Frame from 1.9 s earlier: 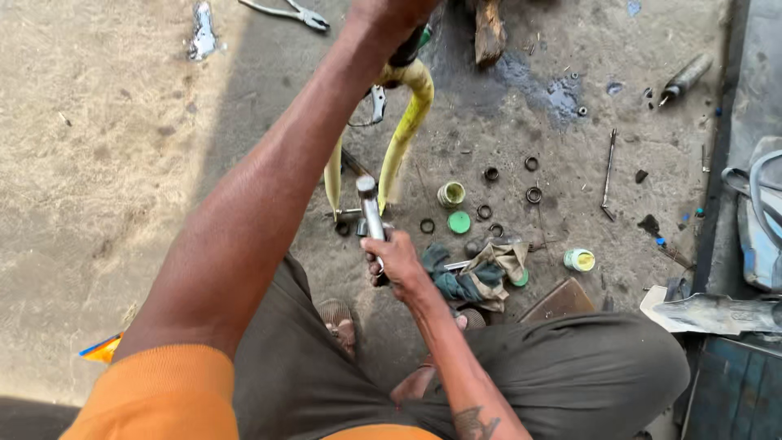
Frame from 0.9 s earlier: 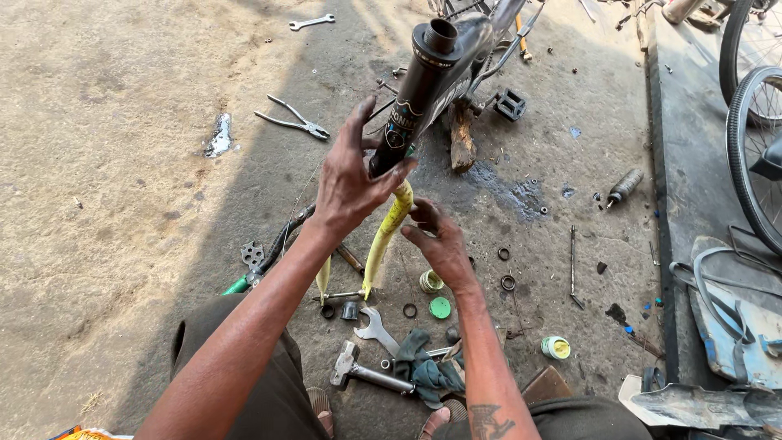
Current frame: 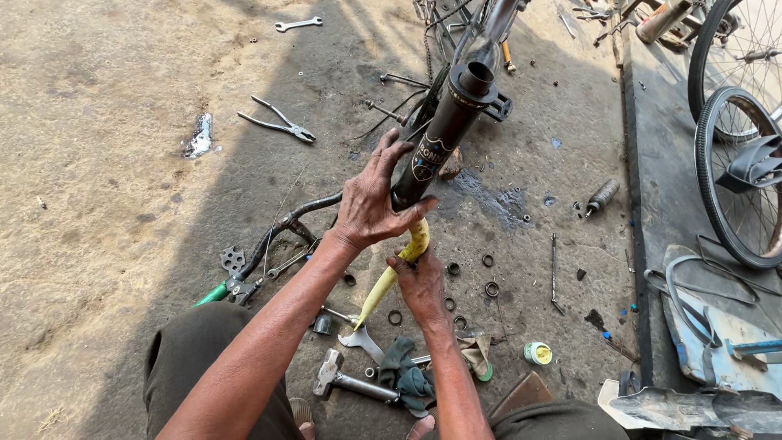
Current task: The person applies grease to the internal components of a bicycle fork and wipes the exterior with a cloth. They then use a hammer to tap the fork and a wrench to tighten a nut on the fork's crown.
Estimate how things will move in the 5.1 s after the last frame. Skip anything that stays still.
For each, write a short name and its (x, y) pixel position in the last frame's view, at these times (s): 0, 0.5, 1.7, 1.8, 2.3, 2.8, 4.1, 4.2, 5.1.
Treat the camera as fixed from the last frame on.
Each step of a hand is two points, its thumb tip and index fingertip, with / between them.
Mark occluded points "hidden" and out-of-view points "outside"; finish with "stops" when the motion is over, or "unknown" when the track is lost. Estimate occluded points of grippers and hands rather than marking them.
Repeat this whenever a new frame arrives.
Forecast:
black bicycle frame: (463, 92) (463, 102) (461, 116) (454, 115) (462, 108) (472, 88) (451, 112) (449, 113) (459, 121)
black threaded headset ring: (473, 86) (473, 86) (499, 94) (492, 96) (496, 97) (520, 53) (491, 91) (491, 93) (514, 97)
left hand: (430, 203)/(406, 142) (430, 203)/(412, 137) (440, 211)/(405, 145) (429, 223)/(385, 161) (388, 236)/(364, 189) (413, 216)/(399, 202) (434, 216)/(405, 209) (433, 217)/(404, 209) (439, 223)/(414, 217)
right hand: (391, 257)/(406, 243) (524, 143)/(527, 103) (519, 136)/(487, 61) (516, 118)/(484, 38) (564, 107)/(547, 56) (421, 132)/(496, 99) (500, 144)/(472, 71) (498, 136)/(464, 78) (502, 133)/(500, 75)

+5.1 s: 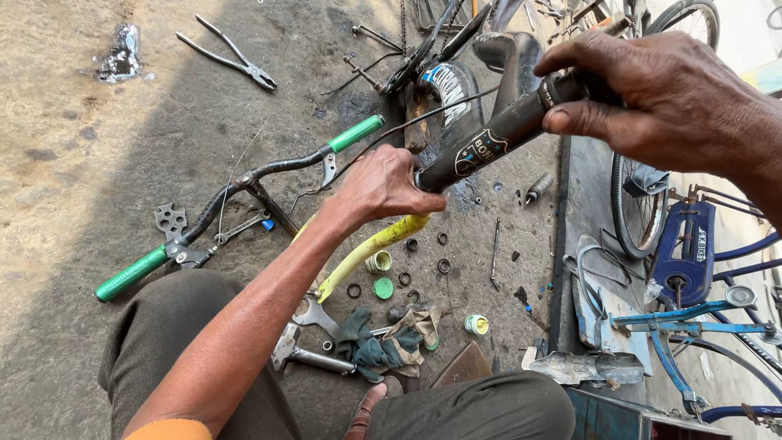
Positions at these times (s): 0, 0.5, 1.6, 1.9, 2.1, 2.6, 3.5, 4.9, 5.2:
yellow bicycle fork: (381, 237) (375, 239) (362, 254) (407, 241) (419, 205) (406, 191) (369, 230) (375, 232) (386, 229)
black bicycle frame: (491, 108) (492, 111) (510, 135) (512, 90) (531, 38) (525, 38) (464, 74) hidden (426, 143)
black threaded headset ring: (556, 95) (556, 102) (601, 96) stops
teal and beige rag: (385, 343) (385, 343) (385, 343) (385, 343) (385, 343) (385, 343) (385, 343) (407, 340) (388, 346)
left hand: (435, 207)/(403, 196) (437, 209)/(405, 197) (462, 228)/(432, 204) (461, 190)/(430, 174) (472, 135)/(440, 144) (459, 132)/(423, 132) (409, 194)/(381, 166) (385, 194)/(381, 174) (384, 213)/(397, 177)
right hand: (544, 132)/(541, 68) (566, 151)/(546, 80) (415, 241)/(417, 226) (392, 224)/(401, 219) (396, 194)/(404, 192) (381, 178)/(388, 170) (355, 207)/(363, 204) (343, 338)/(343, 331) (303, 364)/(302, 344)

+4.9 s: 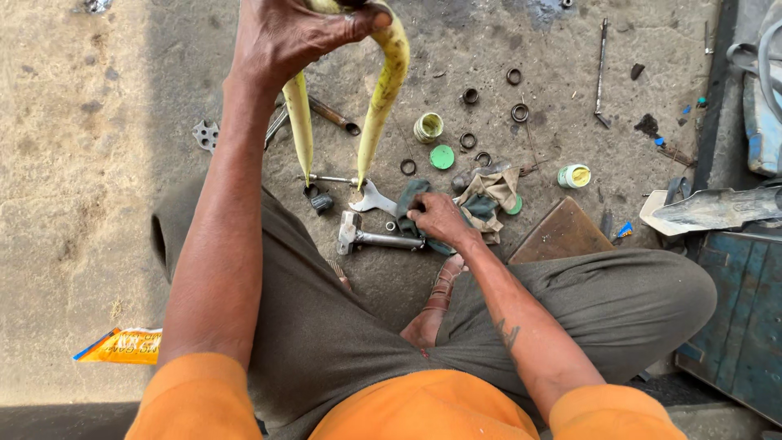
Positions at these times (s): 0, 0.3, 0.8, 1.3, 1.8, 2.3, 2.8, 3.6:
steel hammer: (376, 238) (356, 233) (359, 161) hidden hidden hidden (421, 199) (359, 225)
yellow bicycle fork: (380, 92) (379, 83) (382, 92) (360, 140) (391, 80) (395, 73) (409, 93) (408, 96)
teal and beige rag: (458, 210) (436, 220) stops
left hand: (372, 33)/(365, 5) (371, 61)/outside (368, 46)/(373, 7) (346, 31)/(367, 20) (381, 45)/(367, 12) (388, 29)/outside (405, 37)/(414, 1) (397, 53)/(409, 15)
right hand: (409, 217)/(410, 209) (381, 244)/(375, 227) (404, 179)/(409, 157) unknown

